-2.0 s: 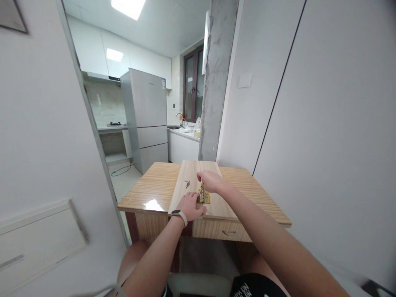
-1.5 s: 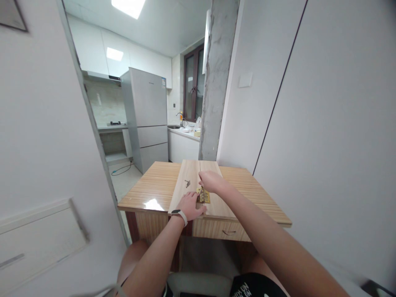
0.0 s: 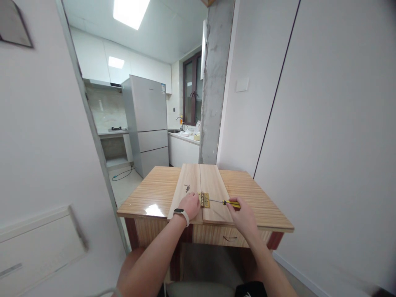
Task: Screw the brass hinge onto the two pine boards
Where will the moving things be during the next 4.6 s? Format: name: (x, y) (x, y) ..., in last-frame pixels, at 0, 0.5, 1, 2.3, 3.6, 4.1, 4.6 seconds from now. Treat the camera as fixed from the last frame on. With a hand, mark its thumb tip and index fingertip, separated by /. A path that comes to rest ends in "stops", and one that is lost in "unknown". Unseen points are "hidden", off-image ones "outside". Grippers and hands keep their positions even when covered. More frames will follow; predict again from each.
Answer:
yellow and black screwdriver: (228, 203) (236, 217) (235, 216) hidden (205, 191) stops
left hand: (199, 200)/(199, 201) (188, 192)/(190, 193) (191, 194)/(192, 191) (208, 212)/(200, 197) stops
right hand: (229, 203)/(229, 202) (238, 217)/(239, 217) (237, 218)/(238, 216) unknown

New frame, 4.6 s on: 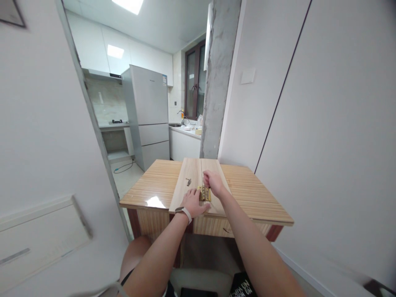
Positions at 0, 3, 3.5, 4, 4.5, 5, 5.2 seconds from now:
right hand: (204, 172)/(209, 179) (204, 165)/(206, 176) (211, 166)/(210, 176) stops

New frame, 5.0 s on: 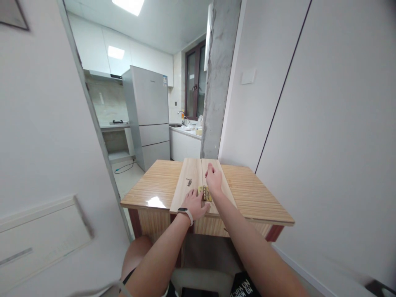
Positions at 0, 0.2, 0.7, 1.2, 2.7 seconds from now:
right hand: (209, 163)/(207, 175) (211, 165)/(207, 176) (198, 169)/(206, 179) (207, 166)/(204, 177) (206, 164)/(209, 175)

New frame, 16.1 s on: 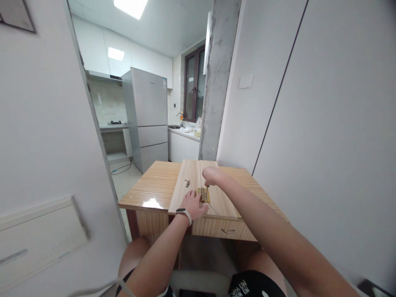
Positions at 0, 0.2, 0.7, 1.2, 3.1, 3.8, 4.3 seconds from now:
right hand: (196, 178)/(204, 177) (203, 187)/(211, 185) unknown

